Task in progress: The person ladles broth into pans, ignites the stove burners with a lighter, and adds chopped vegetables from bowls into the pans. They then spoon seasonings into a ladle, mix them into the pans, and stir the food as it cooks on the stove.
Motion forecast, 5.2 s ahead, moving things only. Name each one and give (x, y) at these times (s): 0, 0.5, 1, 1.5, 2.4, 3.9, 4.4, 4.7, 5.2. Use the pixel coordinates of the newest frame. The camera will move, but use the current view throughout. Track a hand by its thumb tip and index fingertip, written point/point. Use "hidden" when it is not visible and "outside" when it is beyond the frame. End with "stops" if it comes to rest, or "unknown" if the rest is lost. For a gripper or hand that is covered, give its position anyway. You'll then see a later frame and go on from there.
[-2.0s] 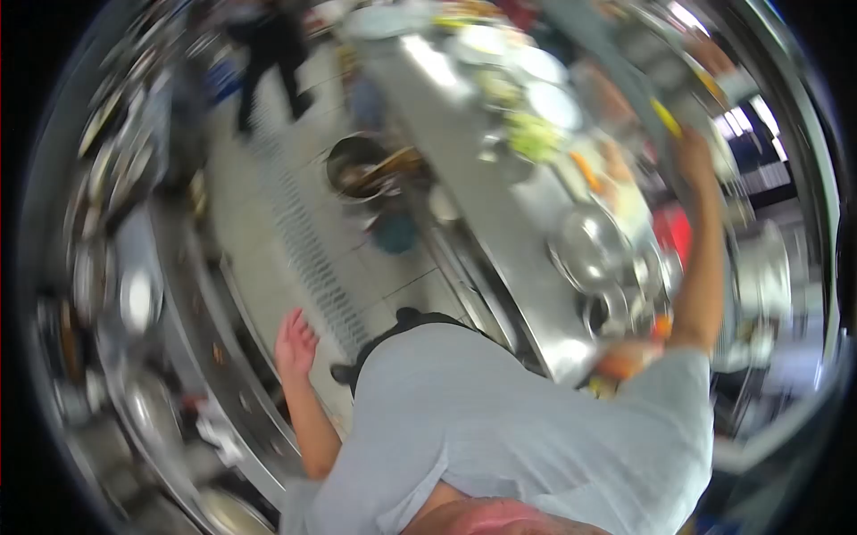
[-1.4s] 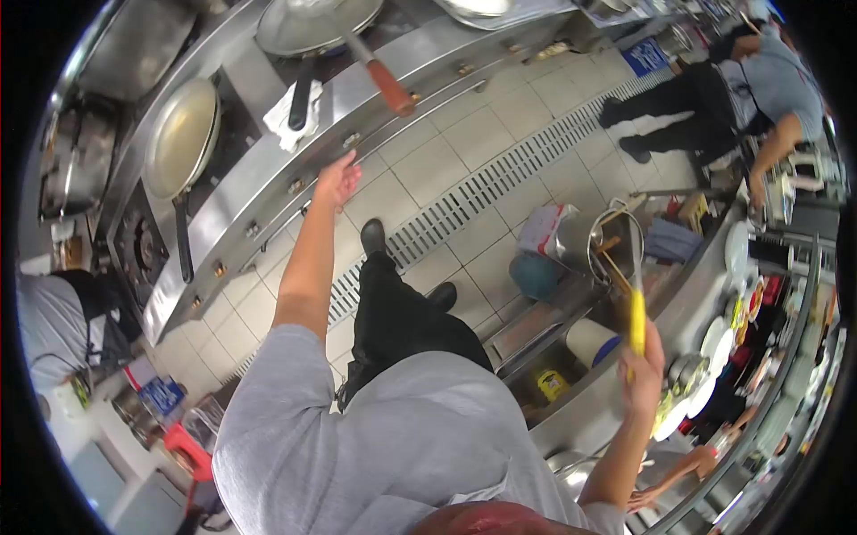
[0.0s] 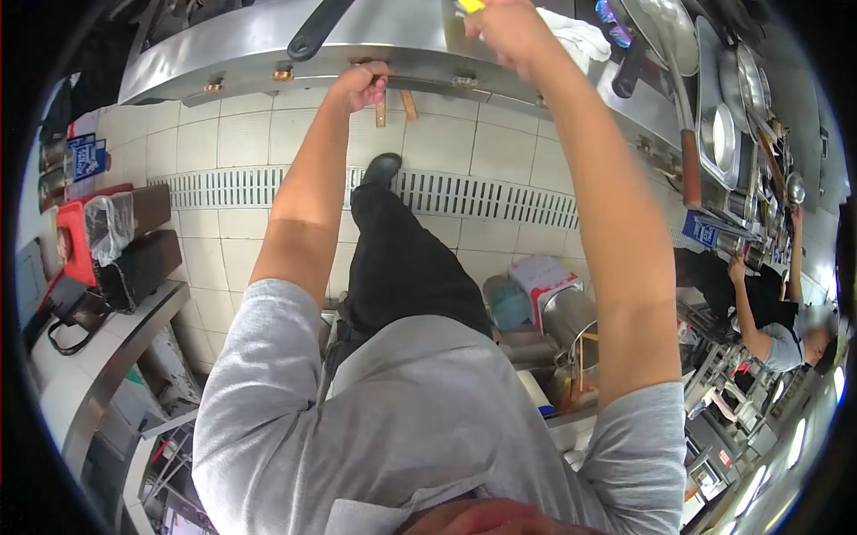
yellow stick lighter: (469, 5) outside outside (481, 72) (565, 445) outside outside hidden hidden
white cloth: (576, 37) (576, 37) (576, 37) (576, 37) (554, 221) (482, 448) (482, 448) (482, 448) hidden
steel bowl for heaped green vegetables: (539, 485) (539, 485) (539, 485) (539, 485) (539, 485) (540, 486) (543, 486) (576, 474) (672, 372)
left hand: (391, 69)/(385, 71) (373, 62)/(384, 66) (359, 62)/(389, 71) (366, 64)/(393, 73) (548, 242)/(564, 229) (534, 405)/(542, 392) (527, 377)/(529, 360) (555, 387)/(553, 369) (405, 205)/(427, 213)
right hand: (466, 18)/(472, 27) (442, 7)/(454, 8) (440, 9)/(449, 11) (478, 126)/(487, 87) (558, 495)/(581, 487) (519, 486)/(518, 481) (524, 491)/(522, 487) (559, 483)/(562, 475) (663, 406)/(662, 390)

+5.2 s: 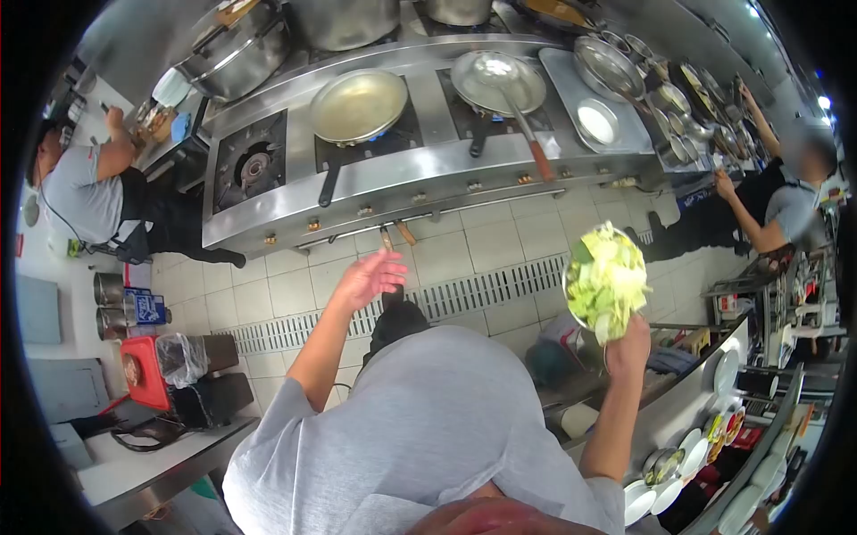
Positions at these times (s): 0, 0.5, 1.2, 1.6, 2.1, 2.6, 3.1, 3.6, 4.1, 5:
steel bowl for heaped green vegetables: (605, 281) (412, 107) (358, 84) (346, 82) (341, 80) (338, 57) (342, 50) (345, 61) (252, 195) (123, 269)
left hand: (382, 249)/(400, 258) (310, 189)/(325, 198) (251, 220)/(264, 219) (214, 218)/(228, 213) (188, 233)/(204, 223) (186, 234)/(201, 221) (188, 232)/(203, 220) (238, 199)/(253, 192) (289, 292)/(297, 286) (155, 401)/(156, 397)
right hand: (621, 309)/(615, 301) (455, 122)/(450, 126) (389, 81)/(392, 85) (373, 73)/(377, 72) (369, 73)/(371, 75) (371, 58)/(375, 57) (384, 51)/(390, 50) (403, 89)/(404, 94) (323, 206)/(327, 214) (131, 269)/(132, 270)

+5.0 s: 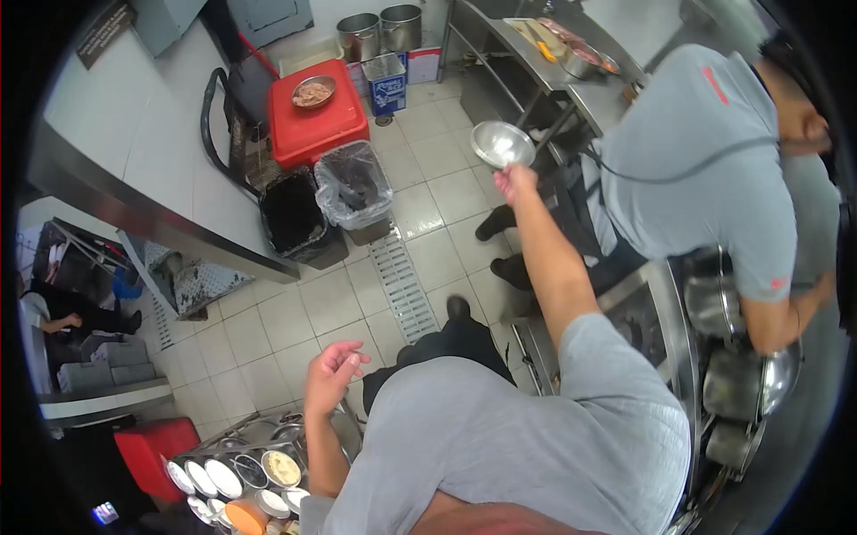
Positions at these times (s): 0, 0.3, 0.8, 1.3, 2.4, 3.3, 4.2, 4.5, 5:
steel bowl for heaped green vegetables: (502, 144) (514, 68) outside hidden hidden hidden hidden hidden hidden
left hand: (356, 357)/(359, 346) (347, 306)/(349, 306) (354, 276)/(356, 280) outside outside outside outside outside outside
right hand: (506, 166)/(505, 166) (513, 78)/(515, 79) (448, 180)/(450, 183) (360, 429)/(357, 428) outside outside outside outside outside

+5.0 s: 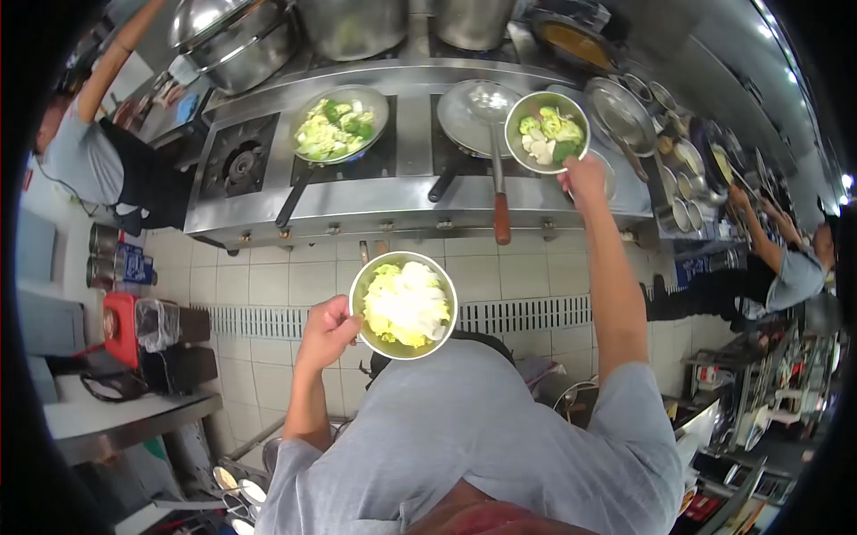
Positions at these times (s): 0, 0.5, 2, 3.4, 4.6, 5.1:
steel bowl for cabbage and onion: (403, 305) (358, 320) (383, 167) (505, 66) (381, 138) (382, 146)
steel bowl for broccoli and mushrooms: (546, 132) (489, 105) (517, 72) (552, 128) (508, 116) (522, 92)
left hand: (361, 317)/(357, 324) (330, 344)/(336, 345) (338, 171)/(330, 183) (480, 47)/(471, 42) (338, 147)/(326, 152) (340, 156)/(328, 166)
right hand: (567, 160)/(564, 163) (513, 113)/(514, 115) (542, 91)/(543, 95) (581, 144)/(584, 148) (533, 117)/(533, 115) (547, 109)/(548, 114)

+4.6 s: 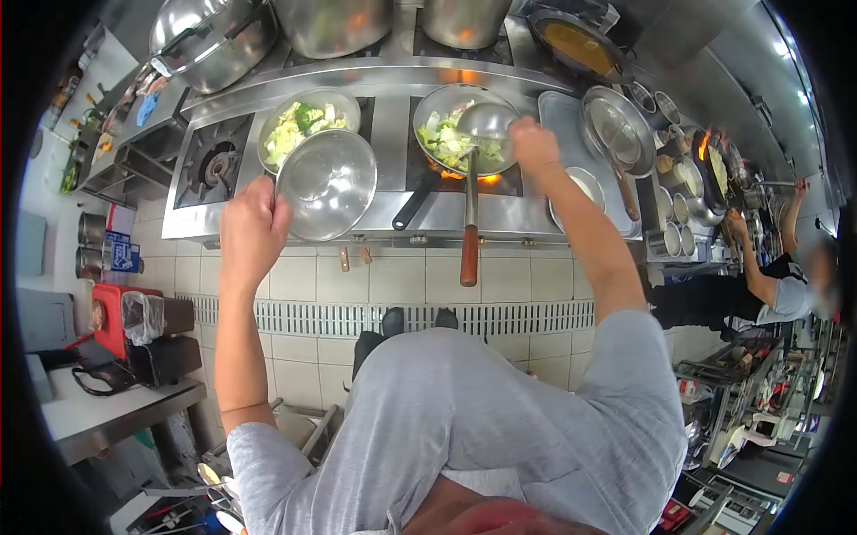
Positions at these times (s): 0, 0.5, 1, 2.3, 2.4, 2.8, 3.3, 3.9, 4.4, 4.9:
steel bowl for cabbage and onion: (325, 185) (330, 193) (261, 282) (93, 331) (90, 329) (80, 339) (136, 440) outside outside outside
steel bowl for broccoli and mushrooms: (489, 132) (507, 106) (432, 91) (94, 203) (72, 188) hidden hidden hidden hidden hidden
left hand: (278, 198)/(265, 206) (280, 210)/(267, 223) (249, 303)/(252, 319) (113, 362)/(115, 361) (108, 357)/(110, 357) (102, 358)/(105, 358) (173, 438)/(178, 436) (312, 470)/(311, 465) (373, 490)/(372, 483) (382, 378)/(382, 377)
right hand: (516, 135)/(517, 133) (534, 128)/(535, 132) (465, 111)/(463, 113) (99, 201)/(101, 203) (80, 187)/(82, 191) (87, 273)/(90, 269) (150, 415)/(150, 410) outside outside (490, 483)/(484, 475)

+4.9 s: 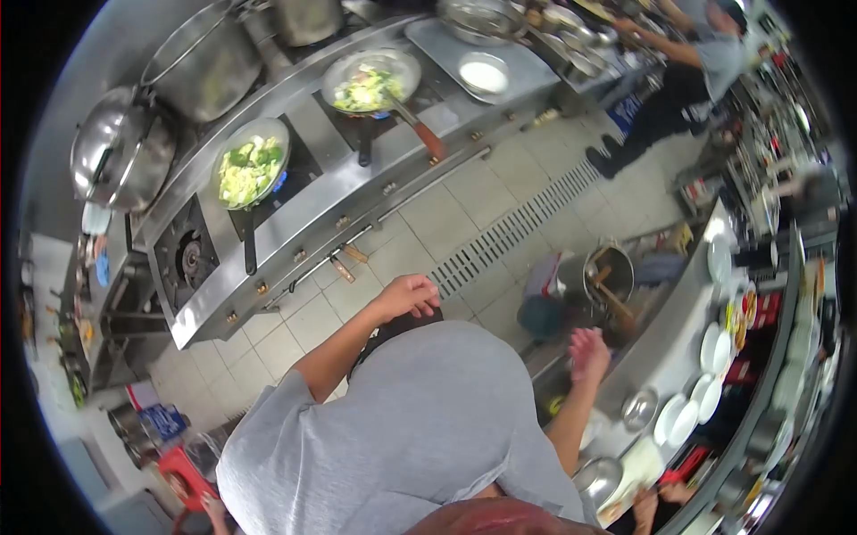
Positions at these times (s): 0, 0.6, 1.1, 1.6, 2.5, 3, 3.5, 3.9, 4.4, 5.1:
steel ladle with wooden handle: (407, 116) (402, 110) (439, 81) (433, 98) (301, 160) (300, 161) (299, 138) (305, 141) (297, 138) (294, 144)
left hand: (434, 289)/(435, 294) (377, 261)/(384, 266) (376, 281)/(381, 284) (321, 275)/(329, 277) (323, 325)/(329, 325) (315, 332)/(322, 331) (312, 329)/(319, 329) (324, 343)/(331, 345) (363, 383)/(373, 386) (339, 382)/(348, 386)
right hand: (598, 331)/(587, 330) (410, 110)/(406, 123) (471, 110)/(468, 91) (472, 134)/(463, 109) (345, 169)/(327, 152) (309, 166)/(307, 171) (316, 158)/(316, 153) (322, 160)/(324, 150) (306, 148)/(310, 150) (305, 173)/(305, 166)

